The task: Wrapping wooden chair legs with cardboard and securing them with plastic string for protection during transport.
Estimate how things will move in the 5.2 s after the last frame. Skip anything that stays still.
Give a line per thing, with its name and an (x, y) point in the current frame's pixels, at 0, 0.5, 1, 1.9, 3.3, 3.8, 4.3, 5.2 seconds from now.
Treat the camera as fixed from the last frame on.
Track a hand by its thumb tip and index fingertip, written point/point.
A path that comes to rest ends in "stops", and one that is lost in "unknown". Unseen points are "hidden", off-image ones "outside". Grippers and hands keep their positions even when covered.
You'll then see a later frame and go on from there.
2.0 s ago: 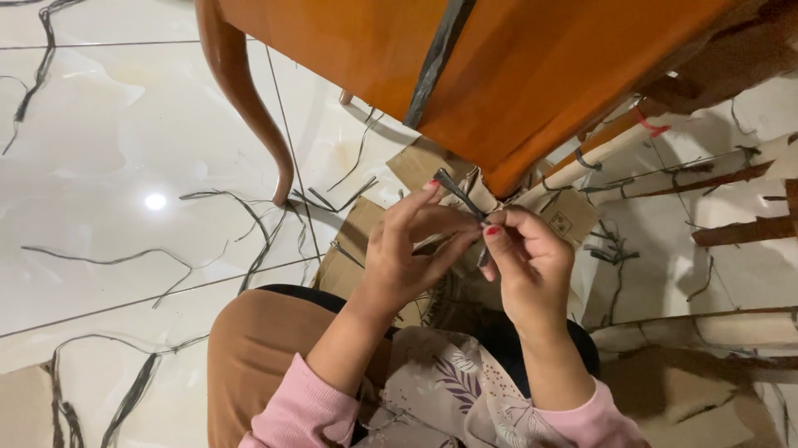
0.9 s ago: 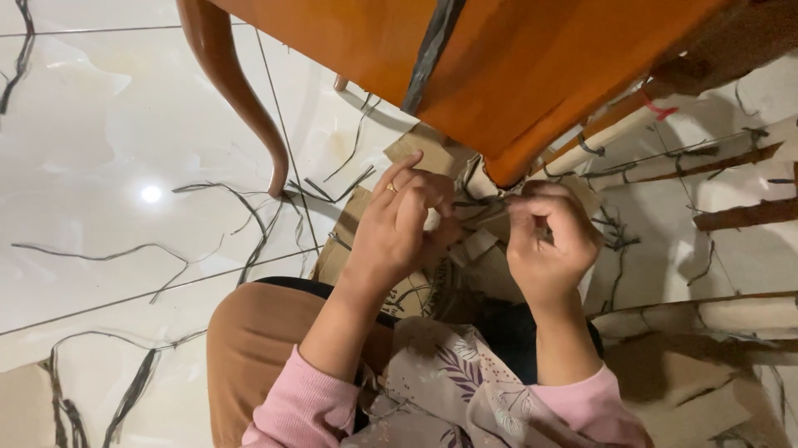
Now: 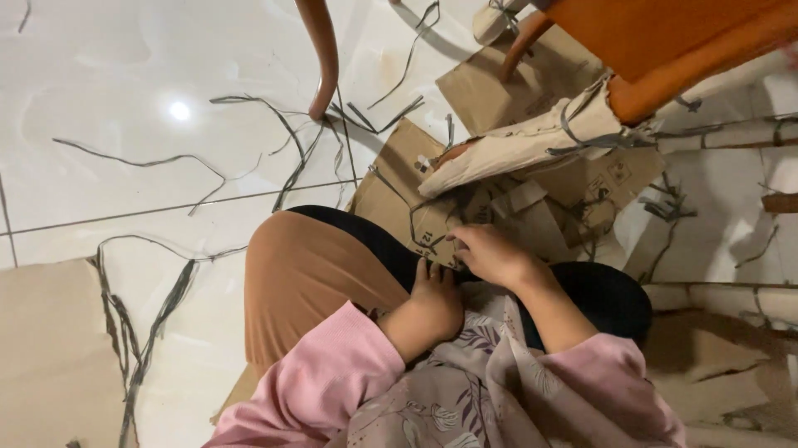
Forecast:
gray plastic string: (410, 212) (414, 205) (556, 183) (608, 202) (552, 144) (579, 125) (592, 137) (558, 137)
left hand: (454, 304)/(450, 290) (450, 305)/(452, 290) (478, 293)/(468, 272) (477, 198)/(478, 194) (487, 142)/(475, 140) (480, 138)/(485, 138) (491, 167)/(492, 142) (488, 155)/(486, 151)
right hand: (455, 247)/(450, 240) (404, 235)/(419, 233) (467, 196)/(465, 196) (498, 195)/(522, 154) (459, 169)/(487, 163) (478, 159)/(502, 146) (483, 156)/(495, 138) (501, 150)/(498, 129)

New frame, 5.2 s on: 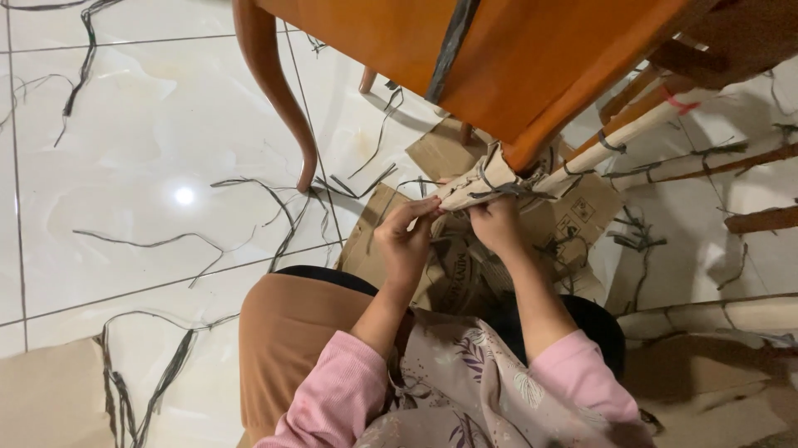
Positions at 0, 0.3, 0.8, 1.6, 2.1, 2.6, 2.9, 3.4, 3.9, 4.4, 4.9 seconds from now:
gray plastic string: (436, 199) (428, 203) (428, 210) (455, 228) (463, 231) (460, 224) (460, 227) (457, 225) (457, 222) (473, 231) (448, 199)
left hand: (443, 205)/(439, 202) (439, 203)/(428, 201) (428, 202)/(438, 202) (455, 221)/(451, 223) (459, 223)/(461, 221) (460, 229)/(465, 233) (457, 229)/(467, 236) (455, 231)/(464, 244) (454, 232)/(463, 245) (459, 239)/(472, 244) (401, 207)/(411, 221)
right hand: (458, 199)/(453, 182) (430, 213)/(434, 189) (434, 205)/(440, 190) (473, 244)/(462, 242) (479, 231)/(467, 229) (463, 221)/(457, 211) (462, 224)/(457, 211) (460, 236)/(463, 207) (458, 232)/(457, 213) (501, 232)/(505, 229) (504, 178)/(503, 199)

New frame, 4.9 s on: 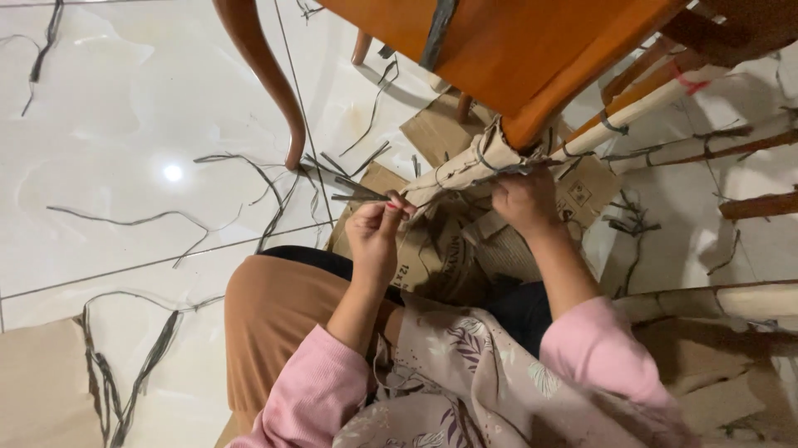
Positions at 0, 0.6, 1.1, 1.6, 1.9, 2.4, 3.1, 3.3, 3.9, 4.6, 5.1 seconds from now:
gray plastic string: (443, 190) (446, 204) (456, 204) (457, 204) (449, 198) (446, 199) (446, 197) (448, 200) (447, 204) (446, 199) (444, 196)
left hand: (394, 198)/(404, 212) (439, 211)/(441, 208) (458, 207)/(449, 202) (459, 208)/(454, 198) (462, 208)/(457, 201) (457, 211)/(454, 207) (455, 214)/(453, 212) (452, 219)/(451, 212) (449, 206)/(455, 207) (428, 193)/(426, 186) (413, 184)/(412, 177)
right hand: (500, 170)/(499, 191) (459, 218)/(463, 207) (466, 233)/(464, 227) (465, 216)/(468, 205) (449, 201)/(460, 193) (461, 202)/(449, 200) (458, 206)/(448, 199) (465, 203)/(453, 201) (451, 217)/(456, 213) (477, 206)/(483, 207) (485, 187)/(487, 186)

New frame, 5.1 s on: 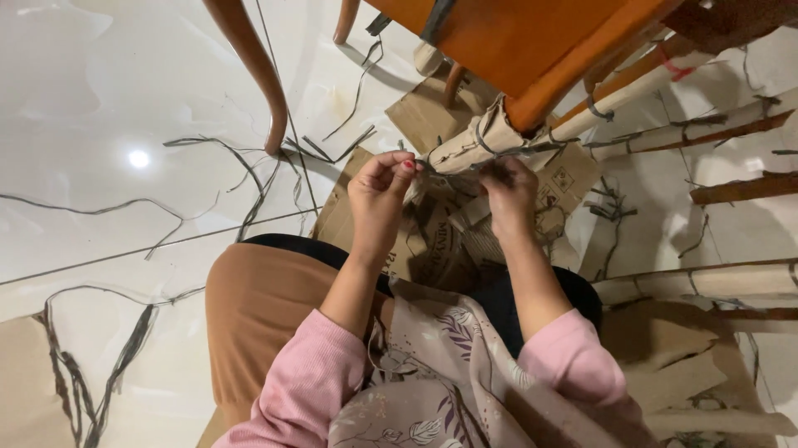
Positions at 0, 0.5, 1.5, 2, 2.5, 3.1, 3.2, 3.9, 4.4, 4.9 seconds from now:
long gray plastic string: (126, 356) (126, 356) (126, 356) outside (125, 393) (403, 224) (419, 228) (434, 189) (412, 195) (410, 198)
left hand: (412, 161)/(412, 153) (443, 281)/(439, 276) (357, 318)/(357, 317) (296, 405)/(297, 398) (368, 316)/(368, 309) (397, 311)/(397, 306) (397, 306)/(396, 301) (399, 192)/(388, 185) (400, 186)/(401, 183) (402, 196)/(405, 177)
right hand: (481, 170)/(484, 169) (460, 260)/(449, 243) (188, 440)/(164, 443) outside (158, 364)/(147, 364) (407, 224)/(385, 221) (419, 229)/(402, 227) (471, 191)/(472, 187) (416, 199)/(418, 193) (420, 199)/(417, 203)

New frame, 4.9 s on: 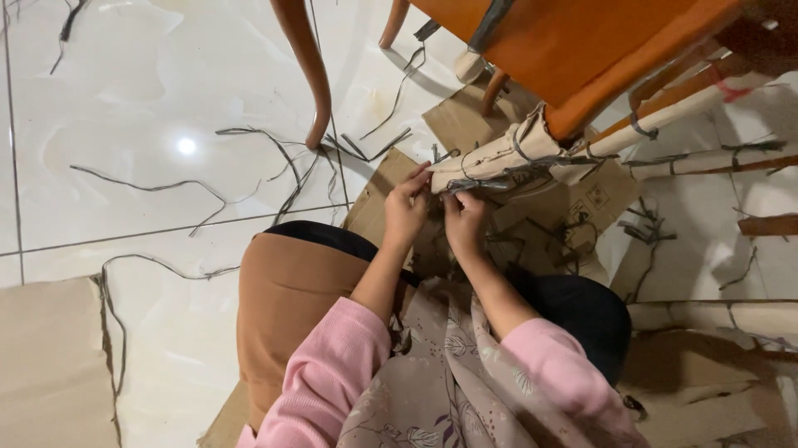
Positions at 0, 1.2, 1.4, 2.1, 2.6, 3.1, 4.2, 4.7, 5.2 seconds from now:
long gray plastic string: (436, 189) (426, 187) (422, 186) (427, 185) (417, 181) (435, 208) (441, 200) (437, 201) (435, 212)
left hand: (428, 190)/(432, 172) (424, 193)/(430, 182) (415, 188)/(420, 180) (422, 199)/(427, 187) (412, 184)/(406, 170) (431, 211)/(449, 222) (436, 197)/(431, 195) (436, 198)/(434, 195) (425, 199)/(425, 195)
right hand: (445, 194)/(443, 197) (435, 195)/(447, 193) (430, 194)/(440, 196) (426, 188)/(433, 189) (425, 184)/(429, 176) (447, 196)/(445, 193) (455, 215)/(451, 210) (469, 245)/(461, 243) (457, 209)/(456, 204)

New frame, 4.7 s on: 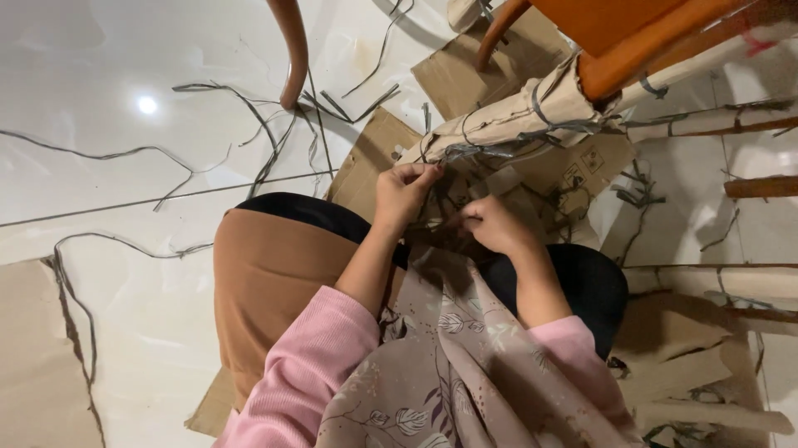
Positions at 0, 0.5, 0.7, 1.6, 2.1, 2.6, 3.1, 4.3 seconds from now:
long gray plastic string: (438, 178) (436, 189) (433, 177) (435, 186) (437, 184) (441, 184) (451, 158) (447, 172)
left hand: (436, 175)/(433, 172) (423, 175)/(422, 172) (427, 180)/(423, 176) (432, 186)/(434, 179) (422, 190)/(426, 187) (420, 173)/(427, 178) (406, 142)/(424, 151) (443, 167)/(436, 161)
right hand: (467, 224)/(458, 222) (458, 187)/(457, 182) (435, 179)/(433, 167) (433, 174)/(439, 184) (460, 190)/(467, 192) (454, 202)/(459, 204) (484, 168)/(488, 174) (452, 190)/(447, 187)

